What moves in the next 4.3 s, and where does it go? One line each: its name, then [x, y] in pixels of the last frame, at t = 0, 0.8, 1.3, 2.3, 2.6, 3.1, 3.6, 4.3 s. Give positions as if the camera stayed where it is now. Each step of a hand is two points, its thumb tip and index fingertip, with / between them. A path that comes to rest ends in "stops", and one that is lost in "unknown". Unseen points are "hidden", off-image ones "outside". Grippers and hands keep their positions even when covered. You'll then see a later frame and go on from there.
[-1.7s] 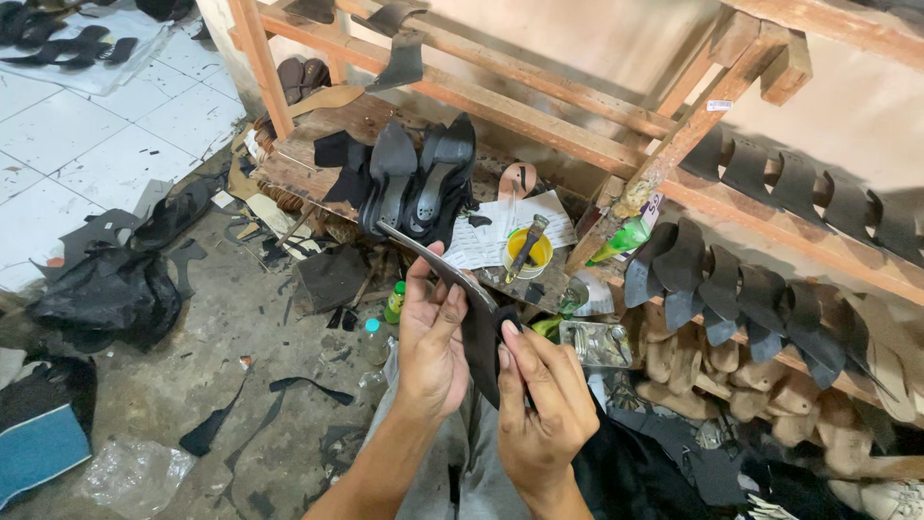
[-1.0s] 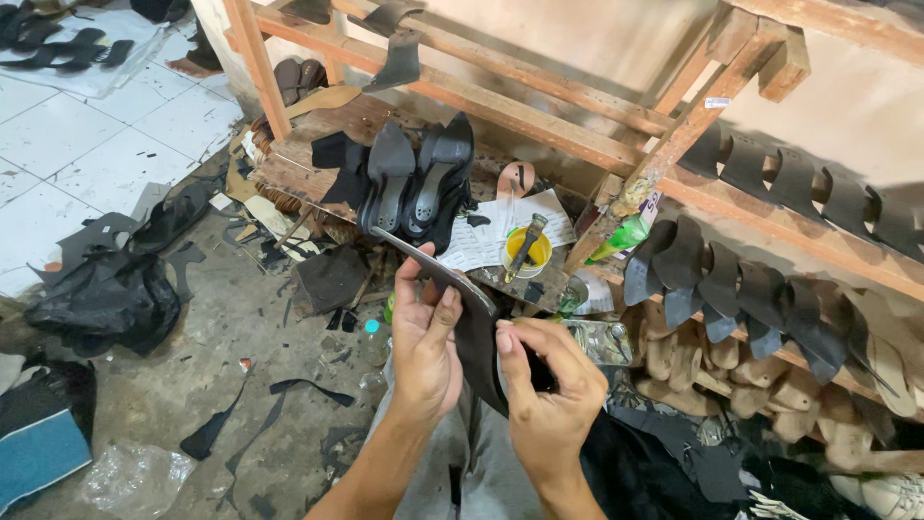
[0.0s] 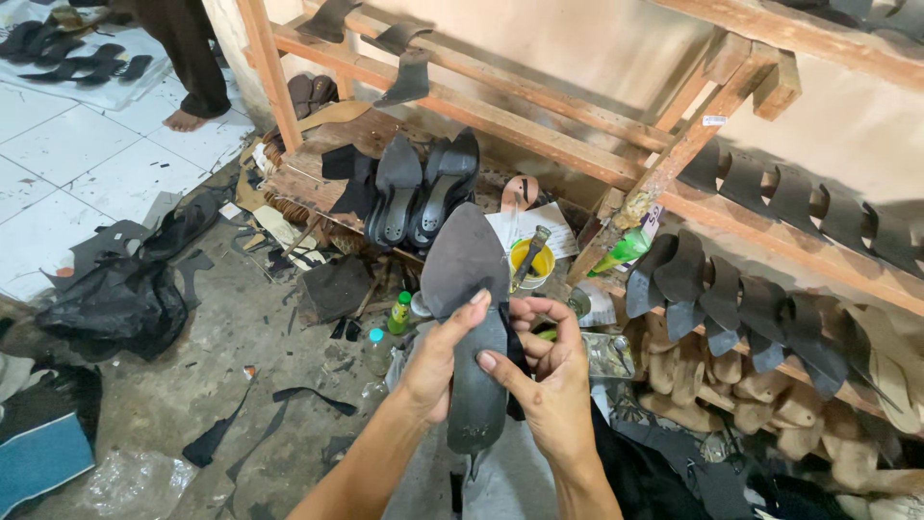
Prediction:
black pointed shoe sole: [474, 326] [439, 305] [442, 302] [402, 253] [393, 257] [405, 334] [460, 385] [483, 364]
long black fabric strip: [515, 347] [517, 354] [518, 364] [509, 327] [514, 333] [520, 367] [618, 322] [536, 326]
left hand: [479, 302]/[518, 306] [428, 264]/[476, 284] [435, 257]/[482, 270] [404, 235]/[440, 252] [390, 233]/[425, 248] [429, 281]/[456, 267] [504, 356]/[493, 351] [486, 306]/[486, 297]
right hand: [483, 359]/[522, 305] [508, 365]/[505, 335] [488, 370]/[491, 337] [521, 357]/[517, 329] [512, 355]/[511, 326] [518, 306]/[512, 289] [582, 293]/[574, 284] [535, 351]/[537, 316]

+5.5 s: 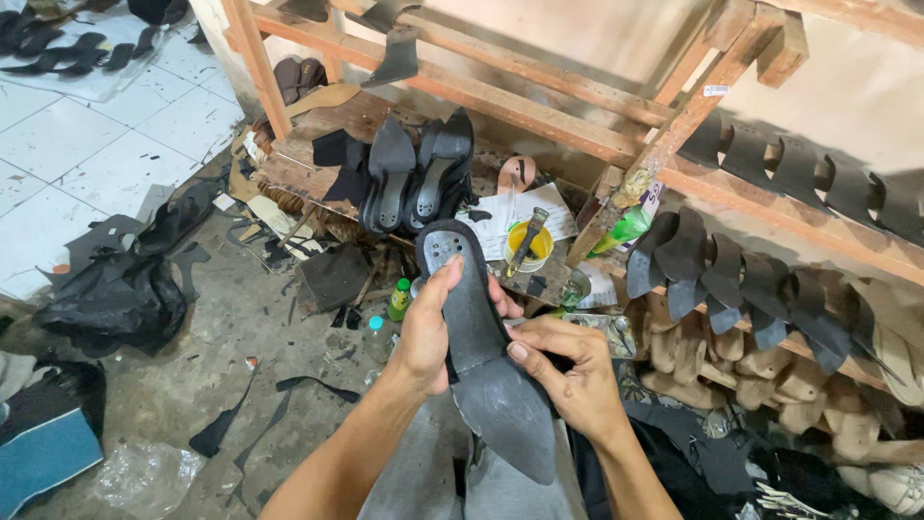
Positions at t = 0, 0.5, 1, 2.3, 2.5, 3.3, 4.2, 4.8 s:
black pointed shoe sole: [479, 351] [488, 353] [456, 325] [458, 361] [467, 357] [454, 313] [450, 341] [447, 343]
long black fabric strip: [537, 352] [529, 339] [521, 335] [548, 318] [544, 323] [533, 289] [511, 304] [507, 300]
red-handled scissors: hidden hidden hidden hidden hidden hidden [548, 385] [531, 363]
left hand: [451, 260]/[492, 293] [465, 275]/[498, 298] [427, 257]/[467, 288] [507, 338]/[524, 324] [502, 336]/[514, 309] [460, 285]/[469, 318] [486, 314]/[483, 296] [478, 313]/[479, 298]
right hand: [513, 349]/[510, 334] [516, 348]/[515, 338] [534, 341]/[528, 359] [571, 332]/[544, 305] [564, 339]/[543, 315] [520, 487]/[526, 480] [527, 415]/[559, 403] [506, 392]/[554, 358]

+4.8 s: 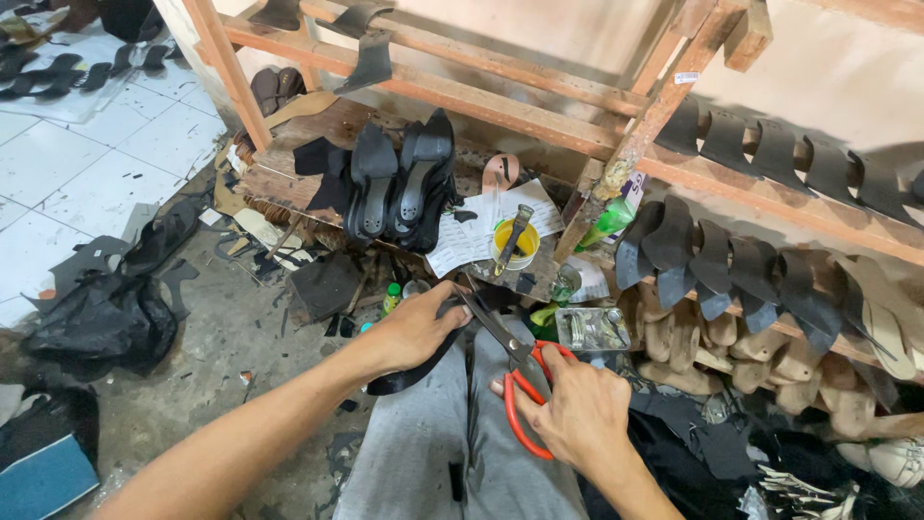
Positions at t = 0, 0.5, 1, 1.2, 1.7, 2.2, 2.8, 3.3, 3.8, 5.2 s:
black pointed shoe sole: [436, 344] [425, 351] [411, 327] [431, 327] [473, 351] [485, 347] [489, 337] [449, 299] [441, 295] [454, 364]
long black fabric strip: [494, 298] [485, 309] [470, 355] [470, 355] hidden hidden hidden hidden hidden hidden
red-handled scissors: [517, 358] [510, 376] outside outside outside stops
left hand: [465, 312]/[466, 297] [457, 322]/[453, 308] [424, 308]/[435, 302] [427, 299]/[444, 300] [474, 334]/[484, 302] [453, 316]/[497, 309] [473, 315]/[490, 311] [425, 288]/[441, 277] [429, 281]/[438, 276] [450, 303]/[455, 313]
right hand: [497, 389]/[544, 353] [499, 404]/[531, 382] [500, 514]/[502, 509] [498, 380]/[492, 376] [488, 335]/[490, 333] [520, 288]/[535, 249] [491, 278]/[494, 283] [497, 271]/[469, 268] [467, 298]/[464, 280] [476, 294]/[458, 302]

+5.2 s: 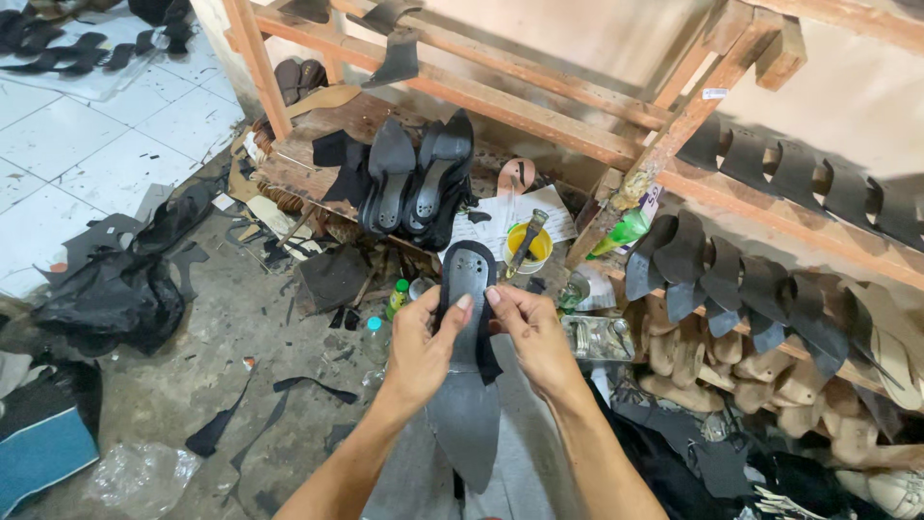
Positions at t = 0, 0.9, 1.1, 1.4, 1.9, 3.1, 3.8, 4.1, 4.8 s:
black pointed shoe sole: [465, 361] [449, 326] [473, 305] [473, 295] [459, 318] [480, 345] [460, 297] [444, 285] [463, 371]
left hand: [466, 301]/[469, 311] [443, 292]/[442, 279] [469, 330]/[484, 316] [436, 317]/[441, 263] [474, 280]/[491, 264] [477, 304]/[489, 297] [467, 250]/[486, 256] [448, 247]/[462, 246] [490, 323]/[489, 338]
right hand: [492, 294]/[472, 301] [514, 322]/[509, 300] [524, 339]/[494, 343] [489, 373]/[480, 363] [485, 391]/[474, 378] [504, 320]/[487, 326] [476, 324]/[463, 337] [479, 332]/[461, 344] [516, 278]/[510, 295]

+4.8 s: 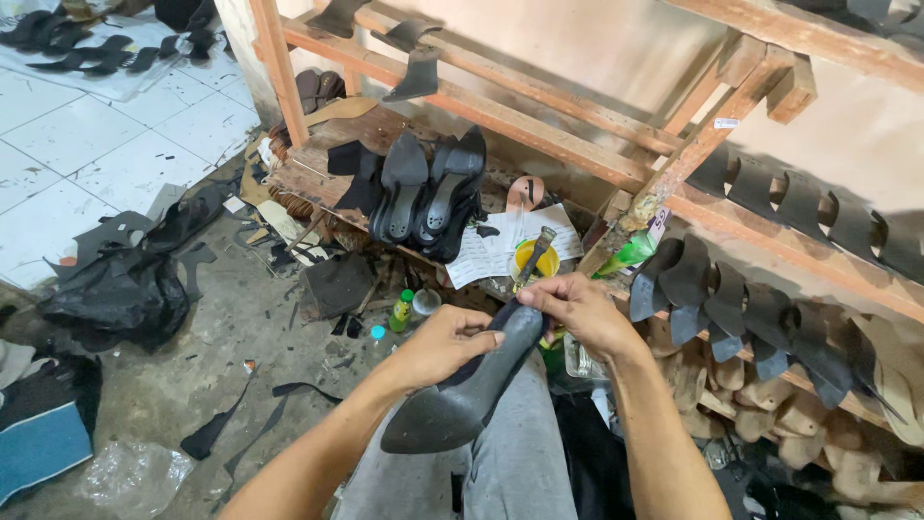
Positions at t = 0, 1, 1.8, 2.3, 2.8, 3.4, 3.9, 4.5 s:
black pointed shoe sole: [469, 383] [471, 340] [470, 341] [460, 328] [488, 300] [451, 310] [493, 327] [529, 294]
left hand: [498, 336]/[495, 351] [461, 293]/[474, 298] [465, 300]/[474, 298] [446, 281]/[454, 291] [474, 320]/[473, 338] [434, 285]/[448, 304] [490, 312]/[489, 299] [519, 292]/[534, 231]
right hand: [525, 293]/[519, 310] [497, 305]/[481, 292] [489, 322]/[477, 311] [494, 339]/[475, 345] [520, 318]/[499, 319] [470, 341]/[470, 332] [532, 285]/[528, 282] [578, 300]/[557, 294]

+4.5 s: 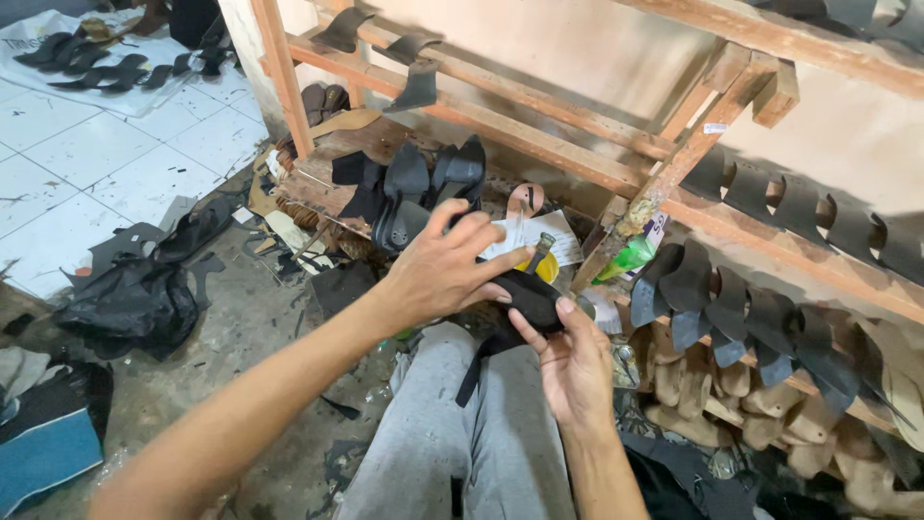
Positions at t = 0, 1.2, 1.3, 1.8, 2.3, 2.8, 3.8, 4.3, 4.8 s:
black pointed shoe sole: [523, 296] [478, 323] [481, 323] [504, 320] [440, 308] [469, 289] [422, 179] stops
long black fabric strip: [476, 364] hidden hidden hidden hidden hidden [503, 327] [540, 336] [526, 350]
left hand: [510, 293]/[523, 234] [463, 282]/[458, 256] [469, 283]/[460, 255] [486, 304]/[491, 310] [405, 273]/[459, 264] [441, 311]/[466, 302] [496, 366]/[489, 338] [481, 325]/[494, 326] [465, 296]/[467, 303]
right hand: [570, 301]/[550, 295] [496, 305]/[497, 325] [503, 306]/[497, 320] [540, 305]/[521, 312] [471, 364]/[460, 389] [460, 365]/[460, 366] [514, 336]/[515, 317] [594, 361]/[594, 357] [593, 416]/[595, 400]

